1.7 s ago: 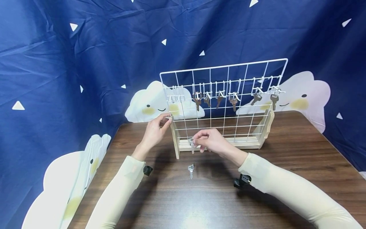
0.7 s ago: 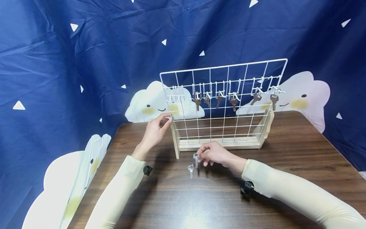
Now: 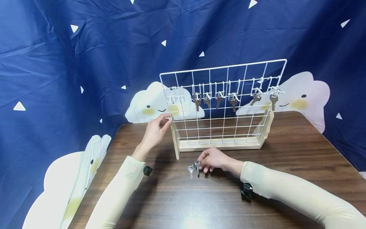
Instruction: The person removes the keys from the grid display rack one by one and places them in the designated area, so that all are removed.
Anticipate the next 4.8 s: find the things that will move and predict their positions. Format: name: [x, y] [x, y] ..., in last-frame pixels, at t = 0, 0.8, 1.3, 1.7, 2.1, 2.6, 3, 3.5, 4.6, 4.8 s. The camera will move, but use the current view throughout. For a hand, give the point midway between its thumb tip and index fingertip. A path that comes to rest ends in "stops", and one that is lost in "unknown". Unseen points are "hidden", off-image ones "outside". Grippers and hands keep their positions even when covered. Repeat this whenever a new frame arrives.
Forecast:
right hand: [203, 163] [205, 166] [206, 166] [207, 164] [207, 161] [207, 156] [206, 151] [206, 144] [206, 127] [207, 124]

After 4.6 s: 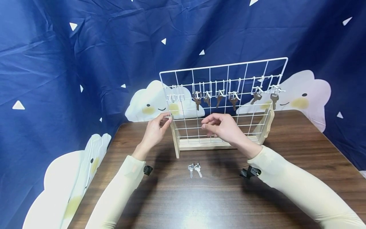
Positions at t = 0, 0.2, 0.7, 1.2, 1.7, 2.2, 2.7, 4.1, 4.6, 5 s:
right hand: [206, 126] [207, 123] [206, 117] [205, 110] [205, 107] [203, 106] [201, 104] [201, 104] [203, 105] [204, 106]

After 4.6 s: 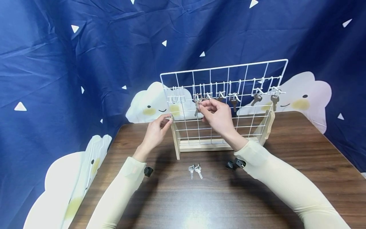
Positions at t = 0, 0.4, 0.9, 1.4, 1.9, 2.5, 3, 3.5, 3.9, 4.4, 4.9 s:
metal key with ring: [197, 107] [198, 109] [200, 110] [201, 111] [202, 112] [199, 122] [199, 130] [199, 136] [200, 143] [201, 150] [203, 157]
right hand: [203, 106] [205, 108] [206, 109] [208, 109] [208, 110] [205, 119] [203, 127] [203, 134] [204, 140] [206, 147] [208, 154]

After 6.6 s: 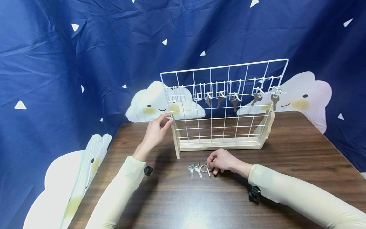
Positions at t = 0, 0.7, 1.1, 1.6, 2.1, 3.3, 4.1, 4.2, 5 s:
right hand: [213, 165] [213, 164] [214, 160] [214, 157] [213, 151] [213, 135] [214, 126] [213, 125] [214, 110]

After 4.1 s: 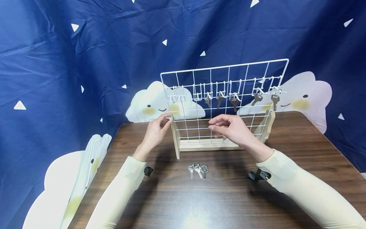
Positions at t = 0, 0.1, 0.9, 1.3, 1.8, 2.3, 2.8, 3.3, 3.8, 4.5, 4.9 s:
metal key: [208, 101] [208, 101] [208, 101] [208, 101] [207, 102] [207, 102] [208, 103] [207, 105] [208, 106] [209, 110] [210, 110]
right hand: [214, 126] [213, 125] [214, 111] [215, 107] [212, 107] [211, 107] [213, 104] [213, 103] [214, 105] [216, 107] [217, 107]

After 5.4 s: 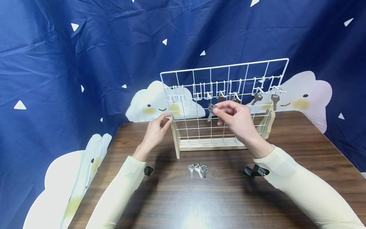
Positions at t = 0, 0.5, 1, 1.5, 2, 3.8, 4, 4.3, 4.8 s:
metal key: [210, 112] [210, 120] [210, 130] [210, 137] [210, 145] [214, 167] [214, 169] stops
right hand: [218, 110] [216, 118] [216, 127] [215, 134] [216, 141] [220, 163] [221, 164] stops

